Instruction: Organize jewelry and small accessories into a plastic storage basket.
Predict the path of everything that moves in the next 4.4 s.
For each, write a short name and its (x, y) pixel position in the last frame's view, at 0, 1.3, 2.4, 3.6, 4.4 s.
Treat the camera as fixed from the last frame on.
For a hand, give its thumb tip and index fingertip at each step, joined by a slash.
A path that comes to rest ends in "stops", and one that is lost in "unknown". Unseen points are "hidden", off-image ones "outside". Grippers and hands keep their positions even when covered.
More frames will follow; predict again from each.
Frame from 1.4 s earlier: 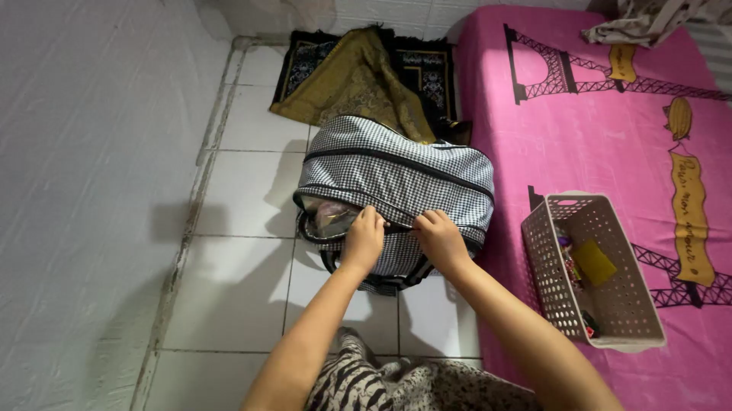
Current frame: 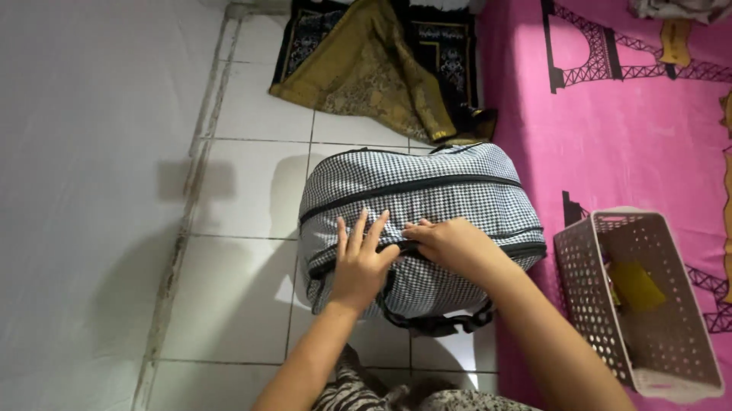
black-and-white houndstooth duffel bag: (420, 231) (418, 237) (410, 256) (415, 242) (414, 242)
left hand: (400, 252)/(389, 252) (407, 290)/(398, 282) (408, 292)/(402, 283) (363, 280)/(358, 281) (363, 284)/(353, 287)
right hand: (419, 251)/(406, 231) (446, 240)/(435, 231) (432, 289)/(433, 283) (382, 292)/(378, 281) (388, 287)/(384, 277)

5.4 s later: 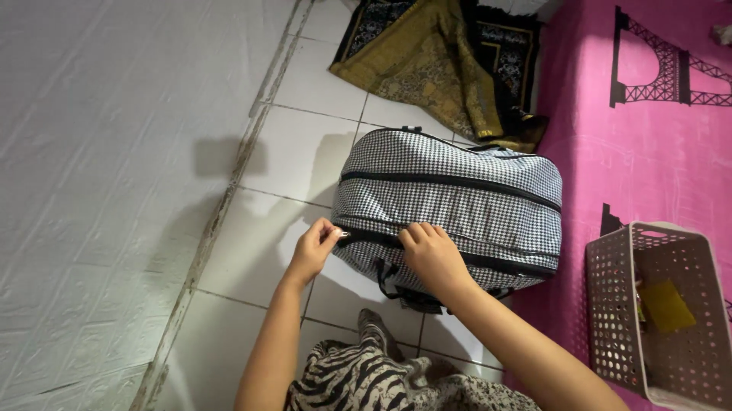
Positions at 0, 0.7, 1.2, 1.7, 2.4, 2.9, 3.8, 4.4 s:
black-and-white houndstooth duffel bag: (447, 213) (444, 216) (454, 221) (452, 215) (481, 197) (472, 209) stops
left hand: (338, 231)/(336, 235) (335, 239)/(331, 240) (345, 250)/(344, 253) (388, 252)/(384, 257) (484, 138)/(479, 114) (535, 69)/(522, 16) (502, 144)/(500, 98) (510, 128)/(506, 81)
right hand: (409, 253)/(407, 239) (365, 245)/(363, 238) (370, 252)/(372, 239) (467, 183)/(475, 155) (512, 145)/(519, 121) (538, 88)/(572, 29) (495, 164)/(515, 136) (525, 133)/(536, 106)

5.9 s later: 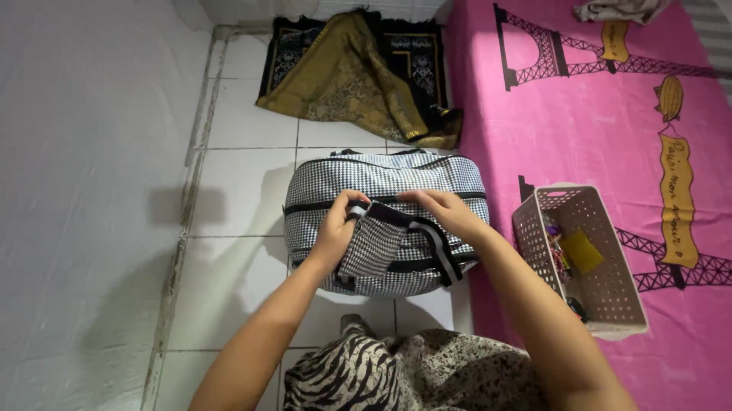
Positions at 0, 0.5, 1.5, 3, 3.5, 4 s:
black-and-white houndstooth duffel bag: (387, 224) (382, 234) (372, 221) (377, 268) (400, 259) (383, 246)
left hand: (357, 222)/(365, 202) (384, 221)/(397, 197) (401, 205)/(400, 198) (373, 211)/(382, 199) (388, 204)/(393, 197) (380, 204)/(396, 191)
right hand: (416, 197)/(406, 191) (407, 192)/(404, 193) (409, 137)/(412, 112) (380, 162)/(385, 155) (397, 171)/(390, 163) (407, 174)/(410, 175)

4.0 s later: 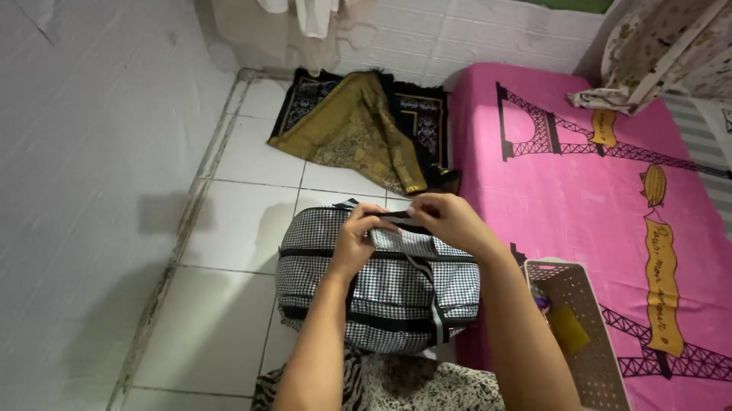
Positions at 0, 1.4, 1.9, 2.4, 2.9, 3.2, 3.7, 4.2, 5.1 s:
left hand: (376, 239)/(393, 228) (379, 219)/(371, 222) (393, 232)/(392, 227) (371, 222)/(375, 218) (381, 230)/(385, 221) (390, 228)/(388, 228) (387, 222)/(386, 220) (380, 220)/(381, 219) (381, 231)/(379, 221)
right hand: (408, 213)/(409, 215) (422, 208)/(430, 201) (428, 210)/(427, 207) (401, 290)/(390, 230) (411, 252)/(408, 238) (409, 272)/(401, 260) (412, 246)/(408, 241) (391, 250)/(399, 249) (405, 248)/(416, 244)

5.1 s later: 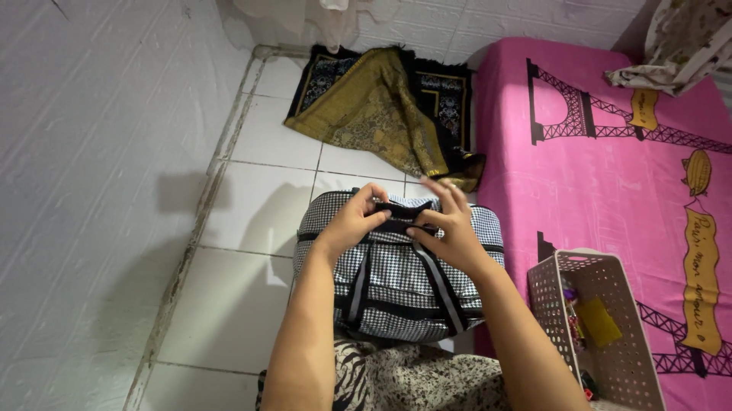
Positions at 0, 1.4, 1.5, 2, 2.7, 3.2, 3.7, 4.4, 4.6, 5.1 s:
left hand: (388, 214)/(386, 203) (406, 221)/(410, 210) (410, 231)/(412, 210) (398, 227)/(416, 209) (388, 232)/(413, 203) (385, 222)/(398, 198) (414, 231)/(417, 207) (407, 251)/(405, 208) (410, 237)/(411, 211) (384, 211)/(389, 217)
right hand: (412, 231)/(423, 227) (428, 221)/(418, 209) (430, 221)/(420, 213) (439, 213)/(426, 210) (427, 233)/(423, 215) (435, 245)/(433, 180) (465, 230)/(452, 206) (431, 236)/(443, 224) (441, 207)/(439, 205) (415, 234)/(413, 234)

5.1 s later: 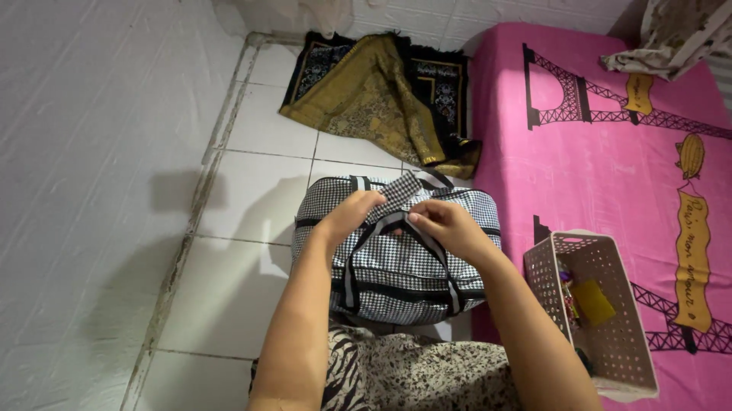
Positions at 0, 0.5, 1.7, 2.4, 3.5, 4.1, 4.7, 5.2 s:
left hand: (379, 195)/(385, 201) (395, 185)/(389, 183) (405, 206)/(401, 201) (403, 181)/(400, 182) (395, 179)/(387, 183) (404, 183)/(396, 184) (381, 178)/(376, 181) (379, 177)/(373, 179)
right hand: (411, 219)/(409, 218) (417, 224)/(421, 226) (415, 208)/(419, 204) (415, 198)/(418, 205) (414, 198)/(435, 180) (405, 195)/(427, 175) (424, 235)/(433, 237) (399, 244)/(399, 225)

